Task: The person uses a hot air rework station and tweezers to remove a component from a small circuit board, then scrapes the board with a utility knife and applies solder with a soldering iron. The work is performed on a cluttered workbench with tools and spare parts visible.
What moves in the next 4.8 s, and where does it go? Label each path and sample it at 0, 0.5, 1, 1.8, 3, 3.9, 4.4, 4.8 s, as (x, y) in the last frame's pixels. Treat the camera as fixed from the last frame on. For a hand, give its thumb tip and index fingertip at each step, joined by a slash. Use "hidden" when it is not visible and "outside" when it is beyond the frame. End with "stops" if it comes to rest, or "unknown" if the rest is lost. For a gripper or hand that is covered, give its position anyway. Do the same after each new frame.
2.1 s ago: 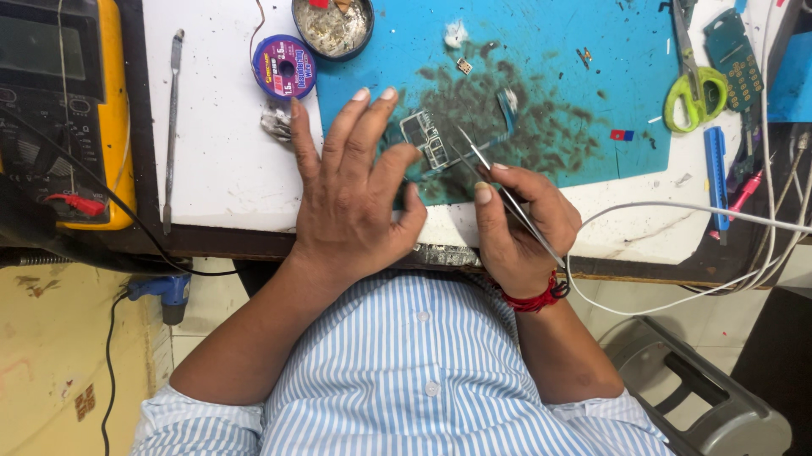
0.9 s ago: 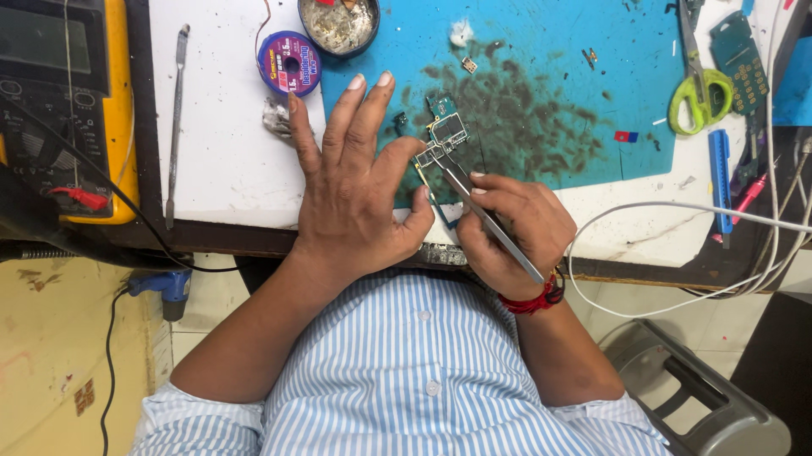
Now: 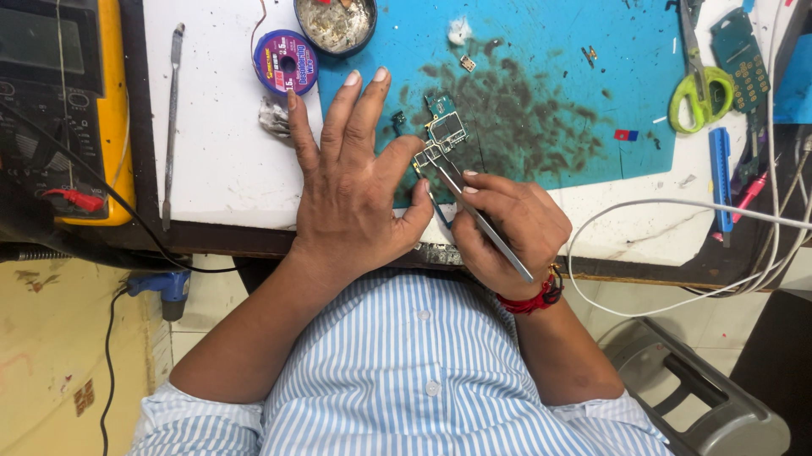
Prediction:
metal tweezers: (482, 218) (486, 218) (485, 218) (501, 215) (522, 190) (527, 190) (539, 168) (537, 168)
left hand: (427, 182)/(411, 150) (426, 182)/(410, 150) (427, 181)/(407, 150) (426, 182)/(408, 142) (451, 206)/(419, 170) stops
right hand: (466, 205)/(473, 192) (467, 205)/(474, 192) (465, 205)/(475, 190) (478, 198)/(492, 187) (494, 181)/(509, 167) (498, 178)/(515, 163) (501, 161)/(519, 149) (498, 161)/(517, 148)

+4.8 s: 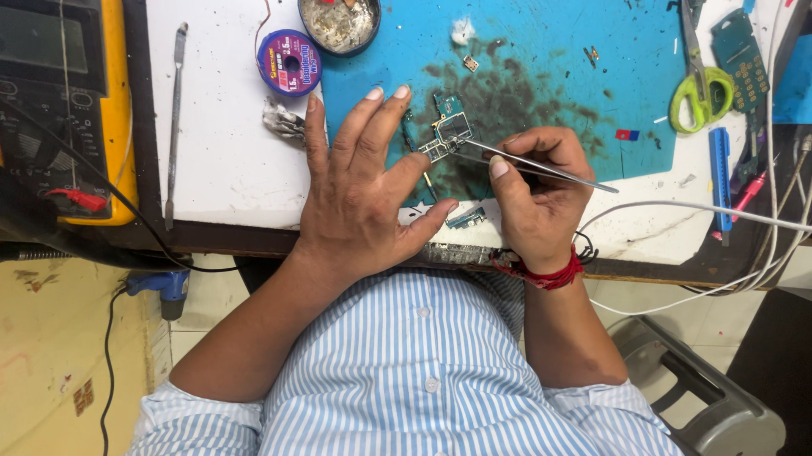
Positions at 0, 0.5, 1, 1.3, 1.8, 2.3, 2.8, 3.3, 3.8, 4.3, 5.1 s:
small green circuit board: (444, 146) (444, 144) (443, 143) (443, 141) (442, 141) (441, 140) (442, 140) (442, 140) (436, 148) (467, 150) (465, 151)
metal tweezers: (538, 167) (544, 143) (545, 141) (542, 139) (541, 139) (538, 149) (541, 143) (571, 147) (587, 147) (546, 177) (626, 81)
left hand: (454, 206)/(418, 170) (454, 205)/(419, 169) (454, 203)/(419, 167) (452, 201)/(418, 167) (453, 202)/(418, 166) (453, 202)/(419, 166) (453, 201)/(419, 165) (437, 186)/(416, 138) (433, 186)/(411, 176) (462, 189)/(454, 145) (466, 199)/(436, 135)
right hand: (499, 159)/(518, 147) (499, 152)/(537, 127) (498, 153)/(531, 129) (497, 152)/(523, 130) (495, 150)/(518, 129) (495, 155)/(513, 134) (503, 152)/(517, 126) (538, 149)/(560, 137) (553, 150)/(587, 128) (510, 170)/(532, 158) (590, 152)/(634, 114)

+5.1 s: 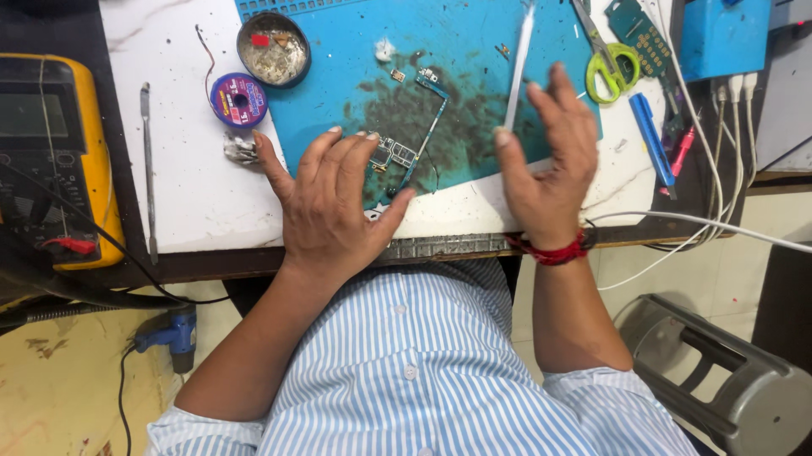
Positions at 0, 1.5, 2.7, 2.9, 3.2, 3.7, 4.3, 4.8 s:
small green circuit board: (401, 151) (391, 139) stops
metal tweezers: (520, 66) (472, 58) stops
blue utility knife: (652, 141) (524, 183) (466, 184) (466, 184) (464, 182) (465, 181) stops
left hand: (412, 194)/(371, 141) (396, 178)/(362, 123) stops
right hand: (511, 133)/(536, 92) (474, 160)/(486, 144) (425, 165)/(432, 150) (425, 166)/(432, 150) stops

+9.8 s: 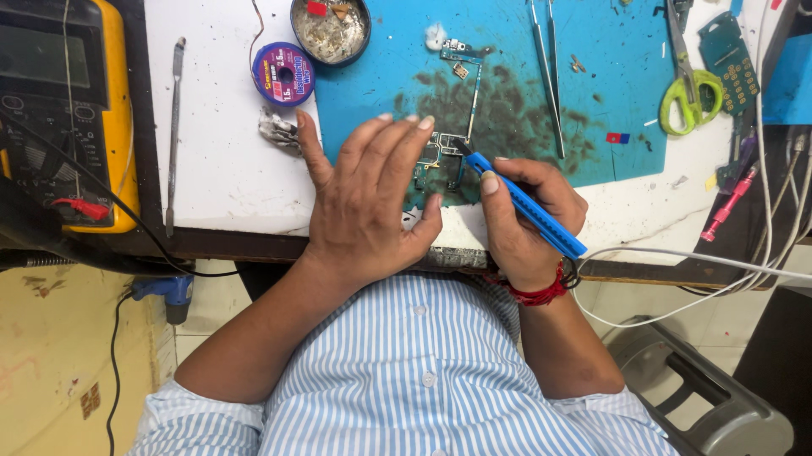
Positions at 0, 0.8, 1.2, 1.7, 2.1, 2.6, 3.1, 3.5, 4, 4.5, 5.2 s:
blue utility knife: (524, 204) (514, 205) (513, 203) (526, 206) (525, 204) (523, 205) (530, 200) (528, 210) (514, 220) stops
left hand: (439, 197)/(423, 127) (448, 198)/(425, 129) (448, 198)/(426, 131) (449, 198)/(427, 133) (450, 199)/(427, 133) (449, 198)/(428, 135) (417, 180)/(421, 136) (452, 193)/(415, 118) (437, 186)/(412, 117) stops
right hand: (490, 175)/(502, 163) (477, 177)/(488, 164) (478, 176)/(488, 163) (491, 175)/(501, 164) (492, 172)/(504, 165) (489, 171)/(499, 165) (499, 172)/(512, 163) (493, 183)/(505, 170) (481, 191)/(492, 181) (475, 192)/(487, 182) (476, 191)/(486, 184)

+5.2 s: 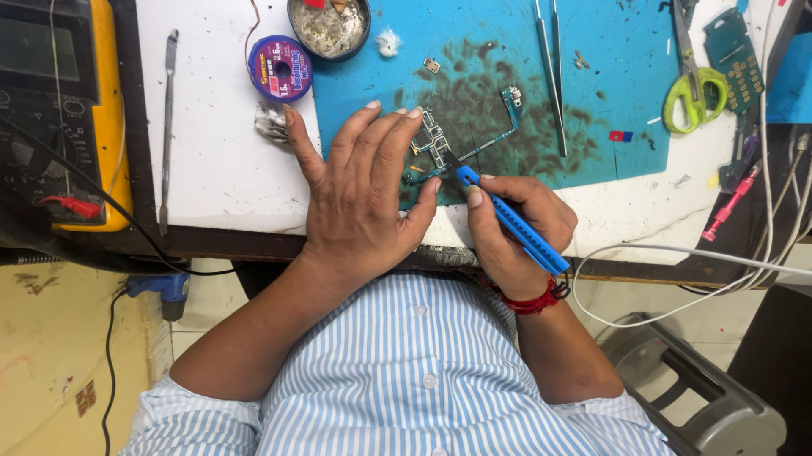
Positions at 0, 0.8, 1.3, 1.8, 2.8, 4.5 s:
blue utility knife: (510, 218) (511, 218) (510, 217) (512, 217) (510, 219) (595, 148)
right hand: (476, 188)/(487, 181) (477, 187)/(488, 179) (478, 187)/(488, 179) (478, 187)/(488, 179) (478, 186)/(487, 179) (573, 163)/(608, 146)

